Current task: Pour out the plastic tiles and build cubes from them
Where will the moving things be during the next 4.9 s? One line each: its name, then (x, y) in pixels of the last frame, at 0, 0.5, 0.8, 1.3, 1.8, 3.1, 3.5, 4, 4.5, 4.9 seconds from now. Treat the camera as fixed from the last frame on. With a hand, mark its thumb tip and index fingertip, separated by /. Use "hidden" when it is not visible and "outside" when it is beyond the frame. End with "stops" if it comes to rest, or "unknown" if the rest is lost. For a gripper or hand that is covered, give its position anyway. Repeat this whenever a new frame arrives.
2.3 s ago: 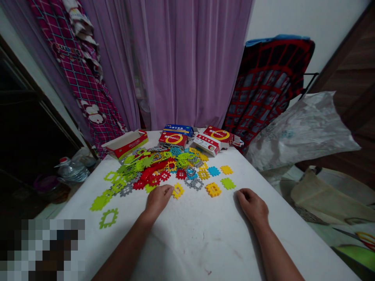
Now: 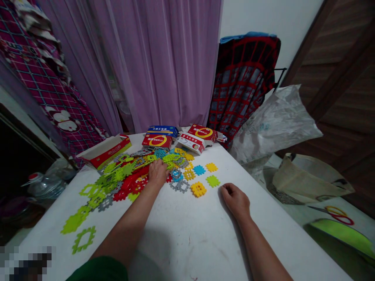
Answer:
green square window tile: hidden (167, 175) (174, 203) (178, 202) (186, 201) stops
left hand: (168, 170)/(168, 168) (163, 175)/(163, 175) (169, 197)/(169, 198) (177, 211)/(175, 198) (183, 192)/(184, 185) (192, 165)/(191, 163) (174, 165)/(176, 161) (165, 164)/(165, 166) (167, 169)/(165, 164) (161, 167)/(165, 165)

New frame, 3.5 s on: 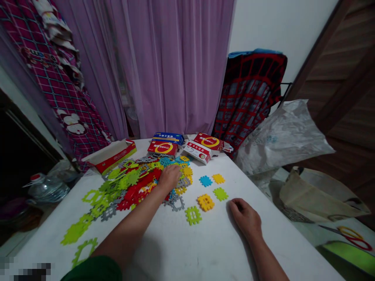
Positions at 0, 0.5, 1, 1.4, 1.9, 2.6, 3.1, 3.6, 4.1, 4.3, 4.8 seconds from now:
green square window tile: hidden hidden hidden (172, 172) (168, 215) (168, 219) (191, 214) stops
left hand: (180, 174)/(182, 170) (171, 172)/(171, 174) (173, 178)/(171, 172) (168, 176)/(171, 173) (163, 212)/(164, 206) (163, 229)/(162, 214) (189, 226)/(183, 212) (193, 224)/(186, 210) (170, 192)/(169, 185) (162, 186)/(166, 182) (158, 194)/(160, 194)

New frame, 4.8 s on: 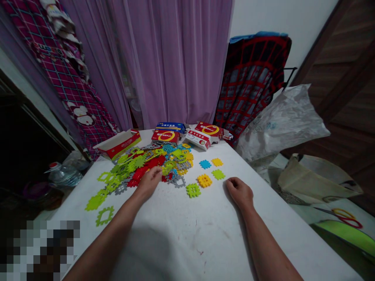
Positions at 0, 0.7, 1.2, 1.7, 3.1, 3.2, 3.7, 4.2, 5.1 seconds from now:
green square window tile: (167, 168) (169, 196) (193, 188) stops
green square frame tile: hidden hidden hidden hidden hidden hidden hidden (182, 156) (169, 194)
left hand: (162, 173)/(163, 174) (169, 206)/(164, 197) (191, 197)/(188, 185) (190, 196)/(188, 184) (173, 158)/(175, 156) (174, 156)/(177, 154) (172, 154)/(173, 156) (182, 159)/(182, 160) (168, 203)/(164, 192)

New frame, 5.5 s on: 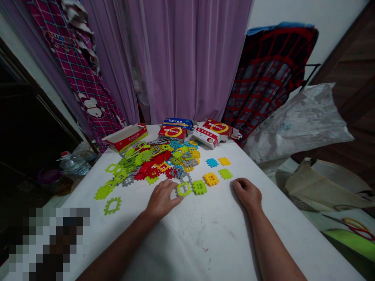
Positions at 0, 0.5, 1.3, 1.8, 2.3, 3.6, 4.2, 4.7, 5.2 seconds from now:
green square frame tile: (184, 188) (199, 185) (199, 186) (199, 186) (199, 186) (199, 186) hidden hidden hidden
green square frame tile: hidden hidden hidden hidden hidden (171, 188) (199, 184) stops
left hand: (181, 196)/(179, 187) (196, 192)/(194, 183) (191, 176)/(190, 170) (188, 158)/(187, 159) (190, 156)/(190, 157) (170, 195)/(167, 187) (198, 191)/(196, 181) (197, 192)/(194, 178) (184, 150)/(185, 148)

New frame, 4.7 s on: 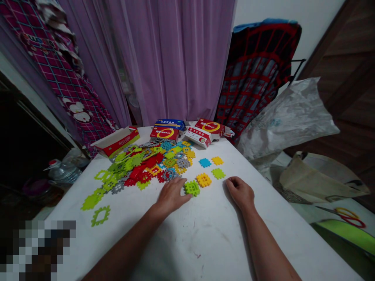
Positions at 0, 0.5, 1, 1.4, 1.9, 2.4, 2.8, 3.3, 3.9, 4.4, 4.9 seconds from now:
pile of colorful plastic tiles: (145, 165) (145, 165) (145, 165) (145, 167) (149, 167) (150, 169) (152, 168) (148, 170) (152, 166) stops
left hand: (189, 195)/(187, 180) (176, 151)/(177, 150) (177, 154)/(177, 153) (117, 168)/(113, 164) (126, 162)/(127, 162) (133, 151)/(135, 148) (139, 153)/(140, 154) (154, 175)/(154, 165) (155, 185)/(144, 175) (143, 179)/(147, 173) (143, 195)/(143, 191)
right hand: (228, 181)/(227, 183) (227, 179)/(226, 182) (227, 179)/(227, 183) (227, 180)/(227, 183) (226, 180)/(227, 183) (227, 180)/(229, 183) (220, 166)/(222, 168) (223, 167)/(224, 169) (221, 172)/(222, 173) (224, 174)/(224, 174) (224, 174)/(225, 175)

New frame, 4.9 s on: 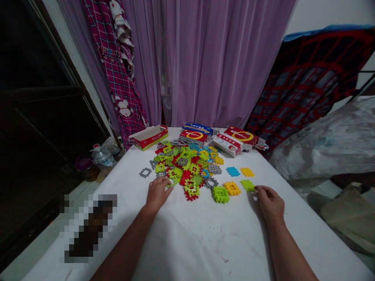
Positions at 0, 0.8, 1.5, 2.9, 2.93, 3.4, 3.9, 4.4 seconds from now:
green square lattice tile: hidden hidden (191, 184) (180, 195) (180, 195) (178, 196) (216, 188) (218, 191)
left hand: (171, 189)/(171, 185) (170, 178)/(174, 174) (185, 183)/(184, 181) (176, 201)/(181, 189) (175, 201)/(181, 189) (172, 203)/(177, 192) (214, 195)/(215, 184) (219, 197)/(219, 189)

